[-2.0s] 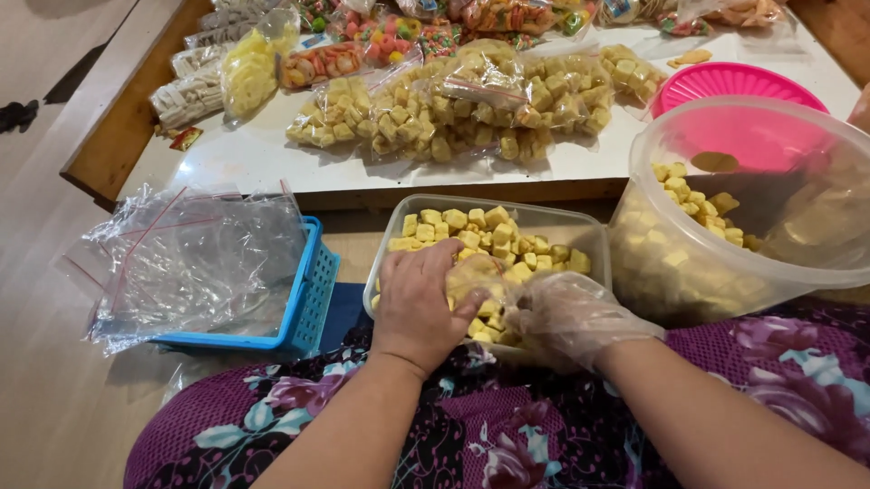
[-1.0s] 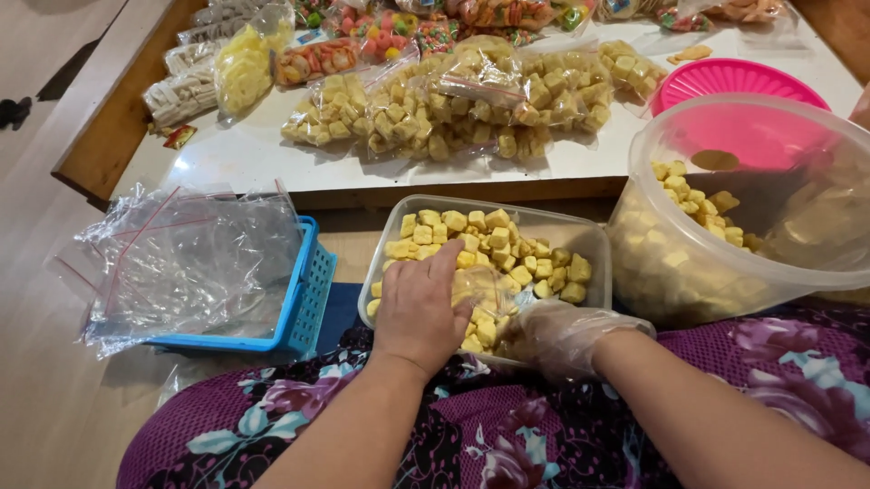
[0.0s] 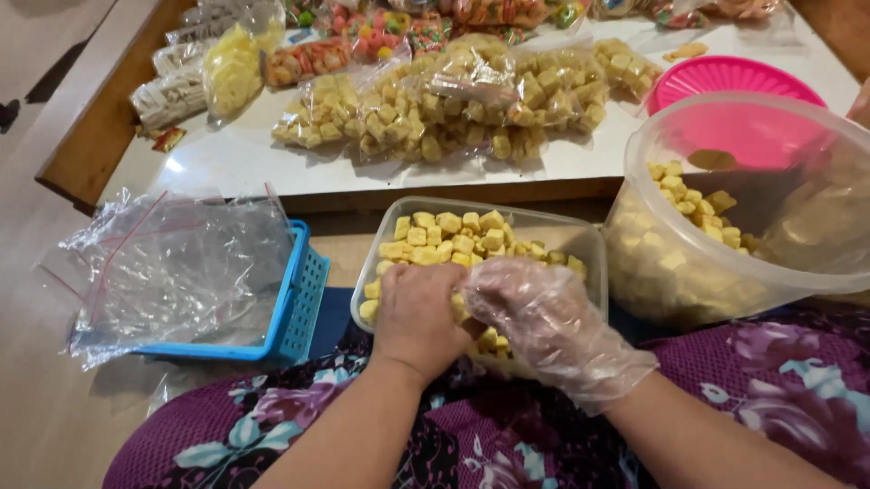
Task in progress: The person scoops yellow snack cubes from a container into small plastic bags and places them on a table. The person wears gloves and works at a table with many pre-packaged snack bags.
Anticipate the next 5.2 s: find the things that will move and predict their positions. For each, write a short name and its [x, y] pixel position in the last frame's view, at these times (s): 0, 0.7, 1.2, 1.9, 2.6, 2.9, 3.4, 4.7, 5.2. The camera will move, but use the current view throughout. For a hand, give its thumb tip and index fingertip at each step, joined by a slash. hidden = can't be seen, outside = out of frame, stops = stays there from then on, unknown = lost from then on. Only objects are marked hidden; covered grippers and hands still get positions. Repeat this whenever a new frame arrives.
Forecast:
clear zip bag of yellow cubes: [469, 310] [479, 324] [481, 332] [471, 270] [473, 288] [470, 297] [484, 317] [485, 297] [491, 336]
left hand: [484, 321]/[466, 278] [489, 311]/[482, 268] [481, 317]/[490, 301] [479, 297]/[469, 277] [471, 303]/[464, 280] [467, 295]/[460, 276] [489, 312]/[484, 308] [500, 310]/[480, 282] [493, 325]/[502, 254]
right hand: [477, 303]/[475, 291] [483, 301]/[480, 316] [494, 308]/[482, 313] [480, 357]/[500, 349] [494, 270]/[485, 260] [464, 271]/[464, 272] [480, 301]/[476, 316] [476, 270]/[493, 270] [483, 300]/[485, 304]

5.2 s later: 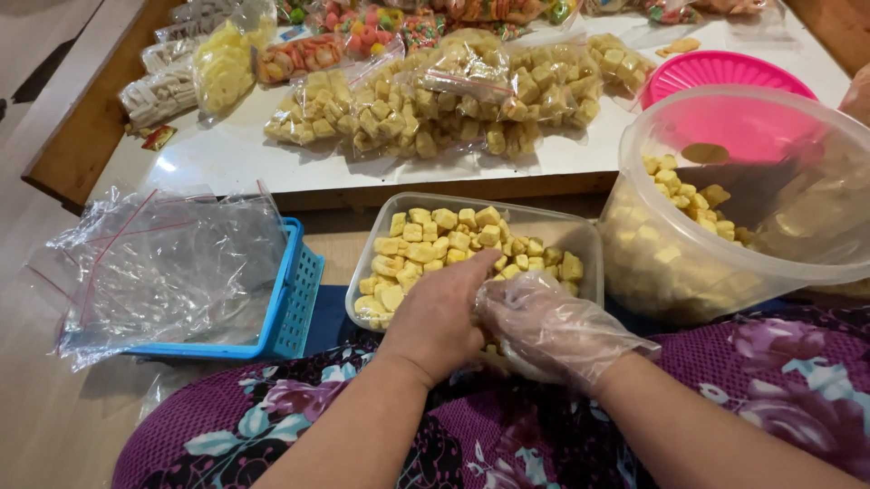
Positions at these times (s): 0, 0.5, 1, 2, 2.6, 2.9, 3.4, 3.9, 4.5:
clear zip bag of yellow cubes: [487, 333] [475, 317] [474, 326] [479, 321] [475, 325] [477, 328] [456, 269] [456, 277] [479, 323]
left hand: [489, 322]/[498, 251] [480, 333]/[467, 296] [477, 300]/[480, 288] [477, 317]/[485, 242] [496, 334]/[490, 258] [477, 320]/[471, 309] [458, 278]/[443, 268] [452, 273]/[447, 274] [486, 312]/[481, 285]
right hand: [479, 297]/[481, 301] [497, 285]/[489, 289] [468, 289]/[482, 314] [465, 279]/[484, 302] [463, 294]/[469, 313] [445, 283]/[465, 309] [484, 319]/[496, 298] [500, 331]/[498, 306] [469, 289]/[471, 296]

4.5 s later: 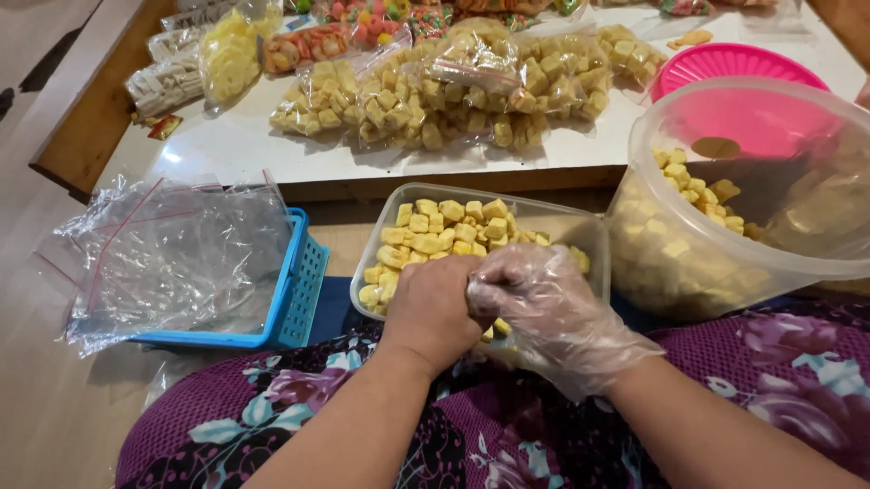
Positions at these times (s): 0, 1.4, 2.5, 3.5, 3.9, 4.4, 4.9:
clear zip bag of yellow cubes: [484, 315] [483, 293] [487, 305] [491, 300] [487, 298] [494, 284] [502, 282]
left hand: [491, 305]/[487, 278] [492, 294]/[477, 298] [486, 313]/[473, 295] [522, 347]/[501, 273] [481, 306]/[494, 240] [530, 312]/[502, 214] [500, 277]/[488, 255]
right hand: [475, 281]/[477, 287] [481, 310]/[486, 322] [494, 302]/[486, 291] [473, 309]/[474, 297] [469, 283]/[476, 280] [497, 266]/[490, 261] [517, 263]/[515, 260]

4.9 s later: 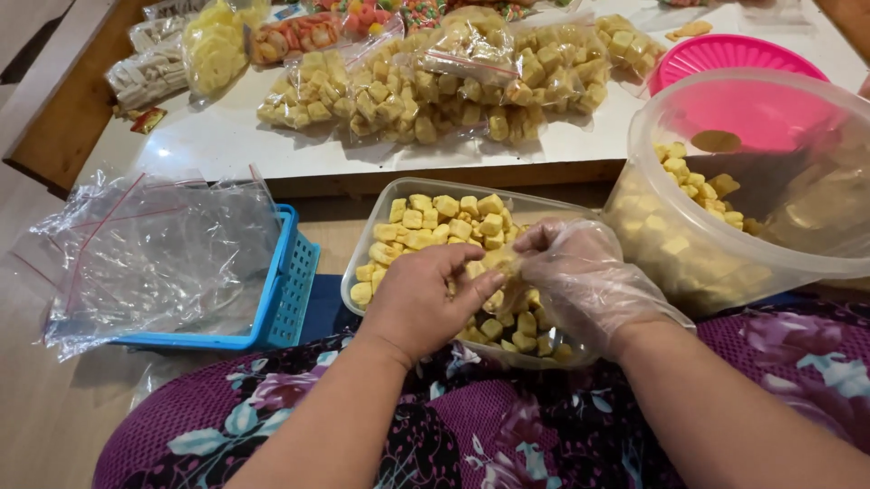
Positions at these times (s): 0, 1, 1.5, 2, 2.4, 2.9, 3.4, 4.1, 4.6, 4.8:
clear zip bag of yellow cubes: [498, 283] [492, 288] [475, 297] [477, 268] [484, 270] [479, 283] [483, 281] [488, 300] [481, 291] [484, 282]
left hand: [496, 278]/[483, 255] [469, 282]/[482, 274] [463, 297]/[460, 277] [442, 267]/[453, 261] [449, 274]/[447, 244] [437, 264]/[440, 263] [448, 270]/[447, 274] [477, 282]/[472, 283] [448, 278]/[441, 279] [436, 269]/[427, 273]
right hand: [513, 263]/[511, 260] [490, 288]/[497, 273] [480, 279]/[478, 280] [495, 252]/[484, 238] [526, 256]/[514, 240] [511, 256]/[508, 257] [520, 245]/[518, 245] [486, 276]/[502, 281] [487, 251]/[499, 266] [499, 240]/[510, 258]

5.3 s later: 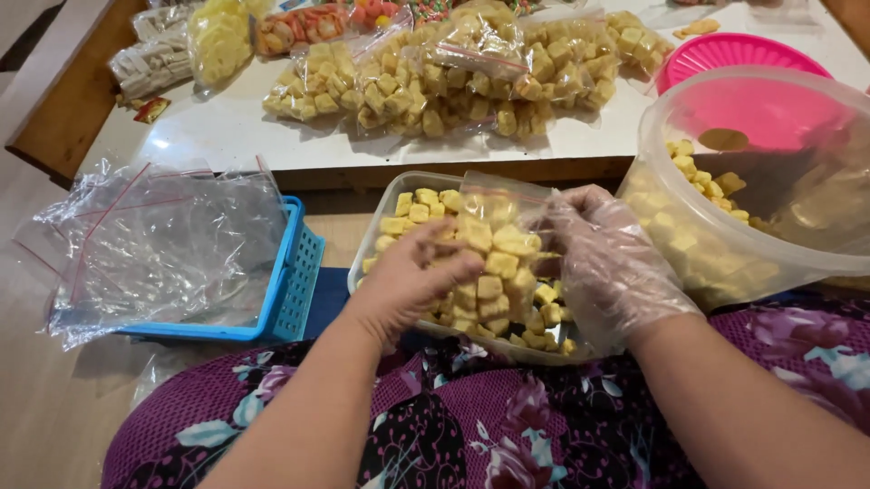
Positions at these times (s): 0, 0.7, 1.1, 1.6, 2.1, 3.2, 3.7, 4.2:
clear zip bag of yellow cubes: [496, 255] [484, 236] [483, 259] [478, 275] [455, 241] [346, 24] stops
left hand: [482, 261]/[446, 221] [493, 283]/[478, 254] [471, 272]/[442, 257] [407, 228]/[410, 249] [375, 225]/[385, 246] [298, 239]/[271, 247] [289, 219]/[286, 249] [272, 244]/[259, 266]
right hand: [541, 196]/[531, 219] [481, 247]/[496, 252] [477, 277]/[494, 279] [483, 279]/[494, 293] [474, 263]/[482, 252] [481, 266]/[482, 266] [488, 292]/[493, 287] [490, 295]/[494, 287]

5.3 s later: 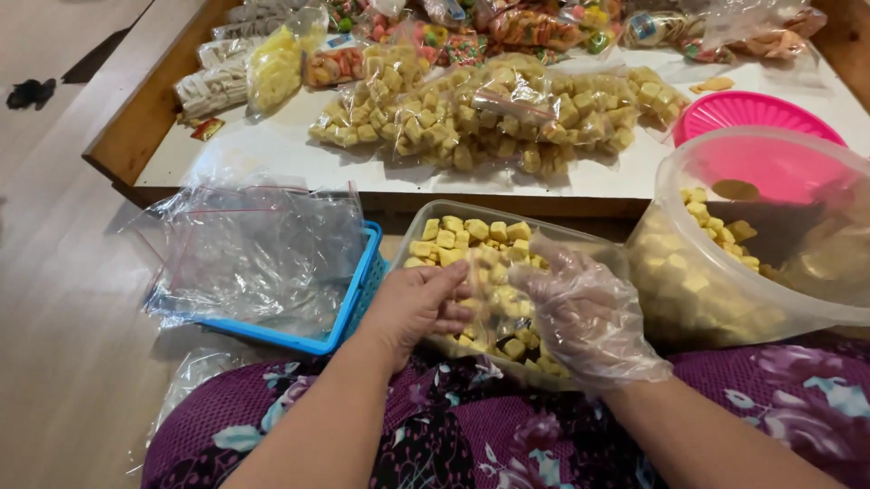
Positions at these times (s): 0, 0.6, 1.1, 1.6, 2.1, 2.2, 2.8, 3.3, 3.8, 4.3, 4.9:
empty clear zip bag: [492, 292] [474, 305] [510, 323] [514, 319] [501, 283] [500, 281] [484, 281] [472, 300] [454, 292] [442, 313] [449, 305]
left hand: [468, 267]/[465, 282] [473, 284]/[463, 291] [512, 296]/[510, 301] [516, 303]/[508, 309] [526, 338]/[515, 343] [538, 343]/[522, 347] [459, 265]/[456, 270] [516, 363]/[531, 263] [485, 305]/[486, 241] [481, 340]/[477, 287] [490, 335]/[494, 272]
right hand: [617, 256]/[532, 251] [492, 335]/[492, 319] [506, 307]/[511, 307] [522, 305]/[516, 311] [519, 309]/[516, 294] [511, 320]/[507, 297] [533, 328]/[523, 275] [511, 343]/[492, 304] [513, 307]/[544, 271] [505, 360]/[522, 348] [523, 321]/[528, 326]

